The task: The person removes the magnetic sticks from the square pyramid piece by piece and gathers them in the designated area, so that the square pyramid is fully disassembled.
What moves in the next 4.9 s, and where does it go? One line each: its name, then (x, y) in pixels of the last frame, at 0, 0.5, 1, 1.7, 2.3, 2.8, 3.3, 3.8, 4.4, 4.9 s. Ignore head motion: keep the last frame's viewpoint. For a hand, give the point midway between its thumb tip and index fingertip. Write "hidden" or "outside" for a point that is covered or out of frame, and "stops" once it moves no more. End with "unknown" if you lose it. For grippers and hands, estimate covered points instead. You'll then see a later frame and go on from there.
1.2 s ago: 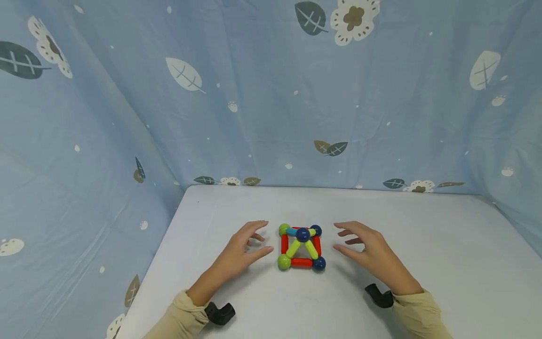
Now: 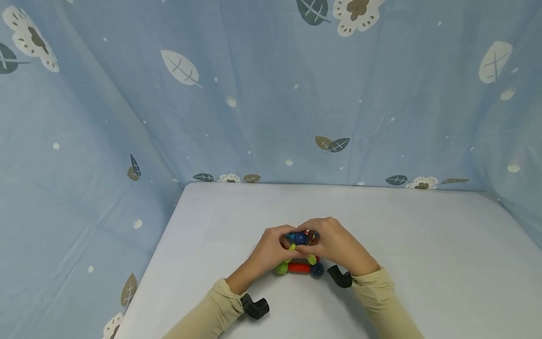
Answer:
dark blue magnetic ball: (301, 239) (300, 238) (300, 239) (303, 235) (298, 236) (323, 215) (331, 213) stops
right hand: (294, 243) (295, 243) (295, 243) (297, 240) (292, 241) (319, 217) (330, 213) (330, 213) (331, 213) (336, 212)

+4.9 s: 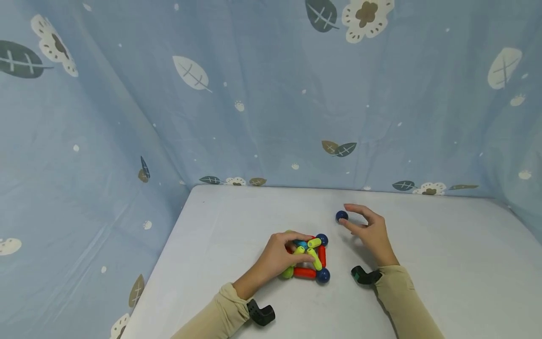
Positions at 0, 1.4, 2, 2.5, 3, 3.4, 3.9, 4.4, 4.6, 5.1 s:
yellow-green magnetic stick: (299, 251) (306, 256) (304, 249) (273, 227) (260, 228) stops
left hand: (314, 252) (307, 266) (306, 258) (272, 231) (257, 231) (256, 230) (260, 228) (301, 251) (306, 254) (304, 255)
right hand: (342, 216) (322, 248) (322, 247) (322, 247) (322, 247) (321, 248) stops

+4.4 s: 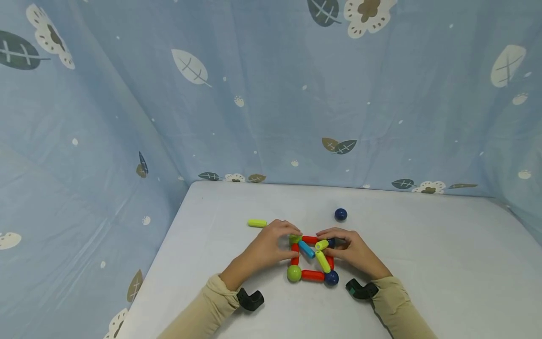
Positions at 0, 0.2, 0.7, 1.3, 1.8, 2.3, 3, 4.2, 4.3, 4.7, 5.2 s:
light blue magnetic stick: (307, 249) (306, 251) (305, 250) (301, 238) (296, 231) (280, 228) (242, 230) stops
left hand: (299, 248) (304, 252) (302, 252) (300, 243) (296, 236) (277, 232) (238, 233) (262, 235) (273, 238) (312, 246) (319, 248)

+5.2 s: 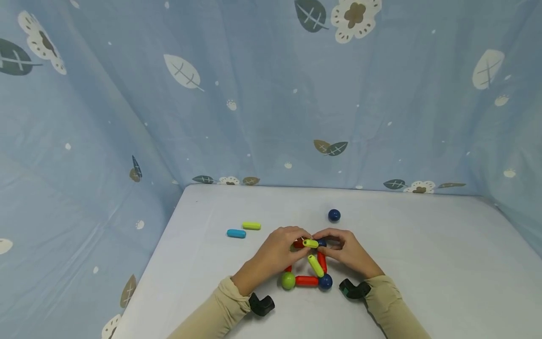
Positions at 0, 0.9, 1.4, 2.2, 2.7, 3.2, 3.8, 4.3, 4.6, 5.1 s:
yellow-green magnetic stick: (311, 244) (307, 243) (300, 226) (277, 230) (226, 236) (223, 242) stops
left hand: (312, 248) (309, 247) (301, 232) (276, 234) (223, 241) (219, 246) (219, 246) (219, 244) (224, 243) (289, 253)

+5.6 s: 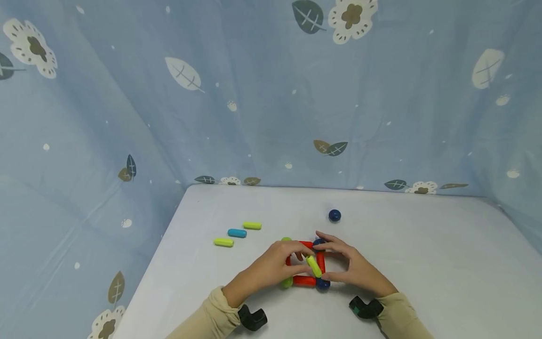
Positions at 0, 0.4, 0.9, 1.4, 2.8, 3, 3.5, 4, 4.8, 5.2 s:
yellow-green magnetic stick: (314, 266) (314, 267) (310, 270) (310, 267) (263, 235) stops
red magnetic stick: (288, 261) (288, 261) (288, 261) (288, 261) (288, 261) (288, 261) (288, 261) (290, 271) (301, 273) (298, 266)
magnetic frame of red sticks and balls: (304, 264) (304, 265) (304, 264) (303, 263) hidden (302, 262) (302, 262) (301, 289) (304, 295) (305, 294)
left hand: (312, 266) (314, 267) (310, 272) (307, 266) (258, 240) (259, 239) (269, 245) (288, 280) (300, 281) (298, 274)
right hand: (316, 264) (316, 282) stops

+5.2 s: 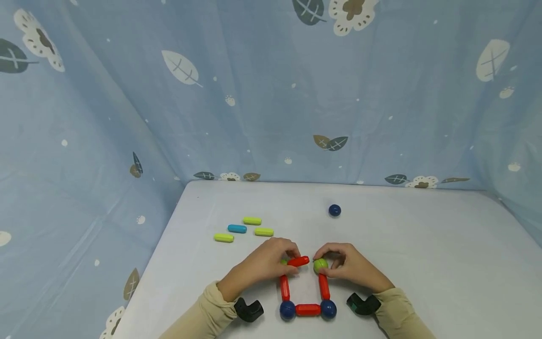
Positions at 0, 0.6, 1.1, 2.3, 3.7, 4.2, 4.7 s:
red magnetic stick: (298, 262) (275, 260) (276, 258) (256, 241) stops
left hand: (298, 270) (278, 269) (279, 269) (261, 248) (290, 267) (292, 275) (293, 272)

